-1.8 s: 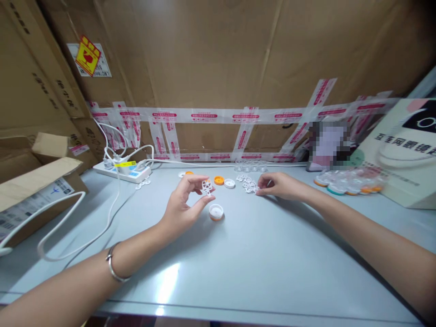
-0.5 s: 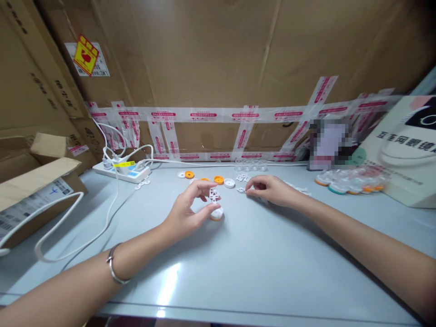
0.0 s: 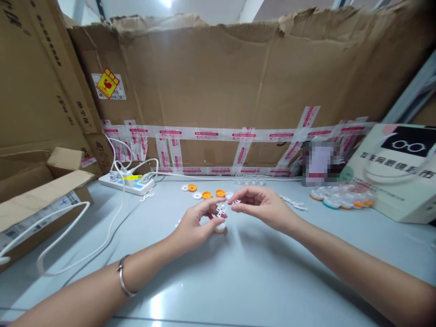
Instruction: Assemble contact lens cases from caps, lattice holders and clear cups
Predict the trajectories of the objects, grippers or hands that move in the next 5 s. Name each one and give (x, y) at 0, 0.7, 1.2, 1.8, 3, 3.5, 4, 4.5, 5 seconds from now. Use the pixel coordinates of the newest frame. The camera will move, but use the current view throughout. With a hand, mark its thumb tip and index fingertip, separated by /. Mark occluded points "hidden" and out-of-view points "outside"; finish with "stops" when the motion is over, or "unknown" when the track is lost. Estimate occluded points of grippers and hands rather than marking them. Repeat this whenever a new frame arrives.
white lattice holder stem: (221, 211) (230, 213) (226, 211) (227, 215) (226, 220) (226, 215) (222, 205) (223, 208) (229, 210)
white lattice basket: (236, 203) (243, 204) (236, 206) (231, 213) (228, 218) (230, 212) (226, 204) (228, 208) (232, 202)
white lattice basket: hidden hidden hidden hidden hidden hidden hidden (252, 204) (241, 207)
left hand: (222, 218)/(226, 200) (233, 220)/(238, 208) (227, 213)/(227, 205) (234, 223)/(226, 208) (221, 222)/(227, 220) (224, 215)/(224, 215) (218, 207)/(216, 208) (219, 210)/(219, 212) (223, 215)/(224, 215)
right hand: (231, 206)/(233, 204) (242, 208)/(244, 197) (238, 208)/(241, 198) (233, 217)/(237, 208) (228, 221)/(228, 223) (228, 222)/(228, 212) (255, 196)/(257, 194) (249, 208)/(251, 205) (240, 212)/(234, 199)

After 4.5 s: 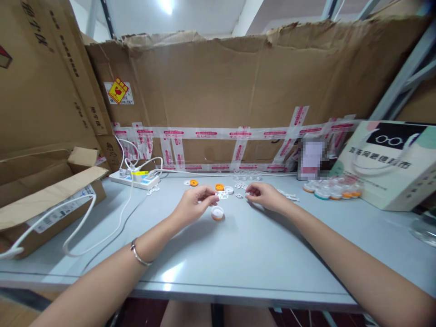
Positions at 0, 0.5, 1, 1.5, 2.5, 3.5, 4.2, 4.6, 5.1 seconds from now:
white lattice holder stem: (221, 195) (225, 196) (224, 196) (223, 199) (228, 196) (222, 207) stops
white lattice basket: (247, 194) (235, 192) (230, 195) (227, 198) hidden hidden hidden hidden hidden
left hand: (217, 197)/(217, 198) (220, 200)/(221, 201) (220, 201)/(223, 203) (219, 201)/(221, 204) (223, 209)/(221, 198) (227, 220)/(224, 208) (227, 224)/(224, 209) stops
right hand: (245, 198)/(247, 195) (234, 196)/(230, 187) (227, 200)/(223, 192) (226, 201)/(224, 194) (228, 196)/(224, 189) (222, 209)/(221, 206) (222, 214)/(224, 214) (221, 213)/(222, 212) (261, 175)/(264, 168)

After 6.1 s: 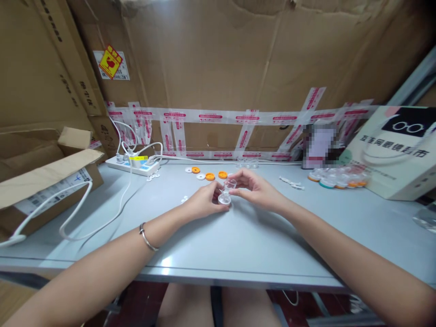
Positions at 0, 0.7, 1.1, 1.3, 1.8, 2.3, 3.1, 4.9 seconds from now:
orange cap with white insert: (225, 200) (224, 200) (225, 198) (226, 197) (227, 186) (229, 192) (232, 187) (310, 169)
white lattice holder stem: (225, 195) (224, 195) (225, 194) (226, 192) (225, 181) (226, 186) (232, 178) hidden
clear plastic cup: (230, 184) (225, 193) (227, 192) (228, 191) (225, 178) (229, 181) (236, 174) (314, 162)
left hand: (230, 209)/(226, 193) (230, 207)/(226, 191) (228, 206)/(224, 193) (228, 205)/(224, 190) (231, 192)/(228, 176) (229, 185)/(231, 179) (220, 171)/(229, 166) (166, 171)/(164, 166)
right hand: (229, 192)/(231, 183) (226, 201)/(225, 194) (224, 200)/(231, 194) (223, 197)/(229, 190) (231, 184)/(230, 184) (233, 191)/(225, 189) (235, 181)/(228, 183) (300, 166)/(310, 162)

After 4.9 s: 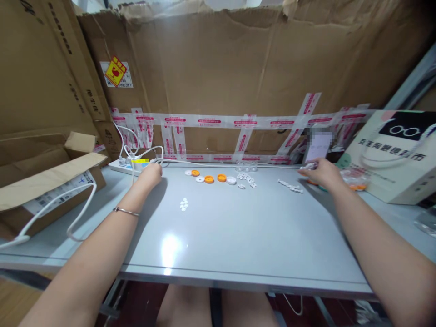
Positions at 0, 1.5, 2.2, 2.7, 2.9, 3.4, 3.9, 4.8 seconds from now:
white round cap insert: (188, 172) (188, 172) (188, 172) (189, 172) (189, 175) (219, 183) (228, 202) (226, 204)
left hand: (166, 174)/(164, 169) (220, 199)/(226, 198) (177, 193)/(182, 196) (188, 177)/(191, 174) (188, 179)/(190, 179) (219, 187)/(219, 180) (228, 209)/(235, 194) (162, 197)/(162, 197)
right hand: (298, 170)/(308, 166) (274, 162)/(279, 153) (224, 208)/(219, 205) (227, 205)/(226, 205) (226, 206)/(224, 204) (239, 180)/(237, 181) (235, 188)/(234, 189) (228, 210)/(223, 201)

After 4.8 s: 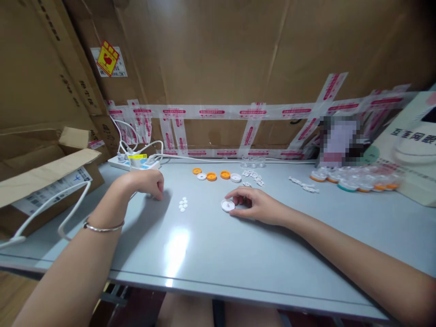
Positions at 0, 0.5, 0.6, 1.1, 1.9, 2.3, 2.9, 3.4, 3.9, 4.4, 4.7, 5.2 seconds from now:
small white plastic pin: hidden hidden hidden (195, 189) (226, 200) (224, 198) (225, 197) (225, 199) hidden hidden hidden hidden
left hand: (159, 197)/(159, 196) (158, 195)/(160, 200) (157, 196)/(160, 199) (198, 190)/(200, 191) (225, 201)/(225, 204) (221, 199)/(224, 202) (221, 201)/(227, 202) (220, 202)/(225, 205) (219, 206)/(225, 210) (181, 184)/(183, 184) (181, 200)/(187, 197) (184, 201)/(187, 201)

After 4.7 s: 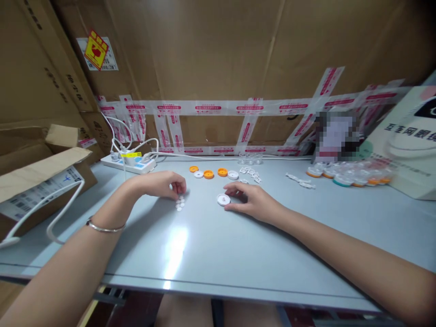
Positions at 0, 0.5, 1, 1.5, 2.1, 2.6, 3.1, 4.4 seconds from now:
tiny white gear: (182, 196) (183, 197) (184, 199) (198, 184) (220, 198) hidden hidden hidden
left hand: (178, 198)/(185, 196) (182, 200)/(184, 200) (179, 200)/(182, 200) (194, 188)/(198, 191) (215, 202)/(222, 206) (188, 186)/(188, 190) (171, 206)/(175, 205) (172, 202)/(175, 204)
right hand: (226, 208)/(223, 192) (226, 208)/(222, 192) (229, 206)/(222, 193) (227, 206)/(221, 193) (227, 206)/(220, 192) (226, 208)/(221, 192) (225, 205)/(222, 187) (233, 186)/(227, 182)

